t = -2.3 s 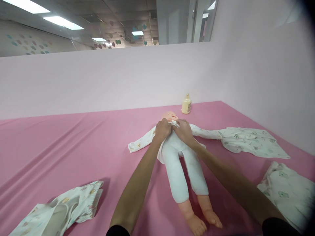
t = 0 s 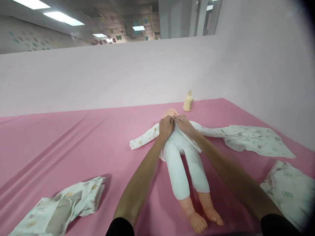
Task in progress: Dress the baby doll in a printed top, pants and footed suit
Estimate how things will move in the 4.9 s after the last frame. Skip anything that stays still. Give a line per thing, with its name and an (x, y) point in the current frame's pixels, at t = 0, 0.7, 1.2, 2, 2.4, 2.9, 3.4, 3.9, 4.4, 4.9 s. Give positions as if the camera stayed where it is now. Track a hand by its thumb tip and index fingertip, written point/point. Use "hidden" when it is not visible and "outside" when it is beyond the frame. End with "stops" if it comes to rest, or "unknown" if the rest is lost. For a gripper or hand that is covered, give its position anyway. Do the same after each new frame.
right hand: (175, 119)/(176, 123) (176, 122)/(167, 120) (177, 123)/(172, 115) (178, 126)/(175, 123) (183, 129)/(179, 129) (183, 126)/(188, 128) (179, 126)/(184, 129) (180, 128)/(180, 133) (179, 128)/(174, 131) (178, 129)/(170, 125)

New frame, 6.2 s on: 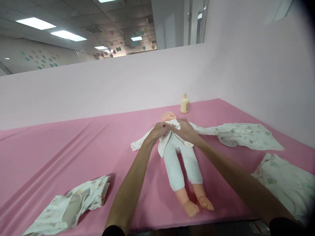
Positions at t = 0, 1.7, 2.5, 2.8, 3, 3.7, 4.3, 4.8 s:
right hand: (174, 127)/(175, 125) (177, 126)/(181, 129) (174, 124)/(174, 125) (172, 124)/(172, 125) (172, 123)/(171, 127) (171, 126)/(171, 131) (171, 126)/(171, 128) (173, 131)/(169, 131)

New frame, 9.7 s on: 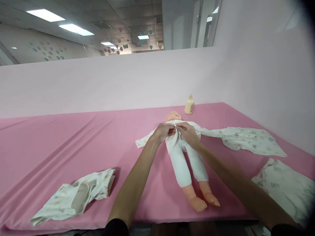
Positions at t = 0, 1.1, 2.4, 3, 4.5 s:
left hand: (175, 128)/(175, 128) (177, 128)/(177, 129) (177, 128)/(176, 128) (177, 128)/(175, 128) (178, 134)/(176, 136)
right hand: (176, 126)/(175, 125) (177, 128)/(178, 123) (176, 129)/(177, 127) (178, 130)/(177, 128) (193, 142)/(189, 134)

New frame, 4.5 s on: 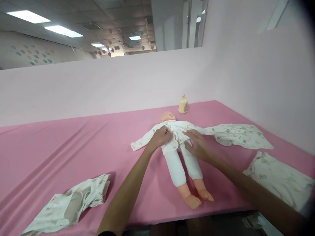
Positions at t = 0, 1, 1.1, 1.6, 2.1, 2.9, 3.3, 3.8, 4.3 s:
left hand: (172, 134)/(170, 137) (166, 158)/(169, 155) (164, 159)/(167, 153) (158, 154)/(157, 144) (166, 154)/(169, 151) (131, 190)/(131, 180) (135, 188)/(133, 178) (138, 186)/(133, 178) (138, 186)/(134, 179)
right hand: (186, 142)/(182, 134) (195, 151)/(194, 151) (196, 149)/(195, 147) (198, 147)/(206, 153) (195, 149)/(190, 144) (196, 168)/(191, 163) (199, 165)/(195, 160) (252, 214)/(247, 199) (237, 229)/(244, 206)

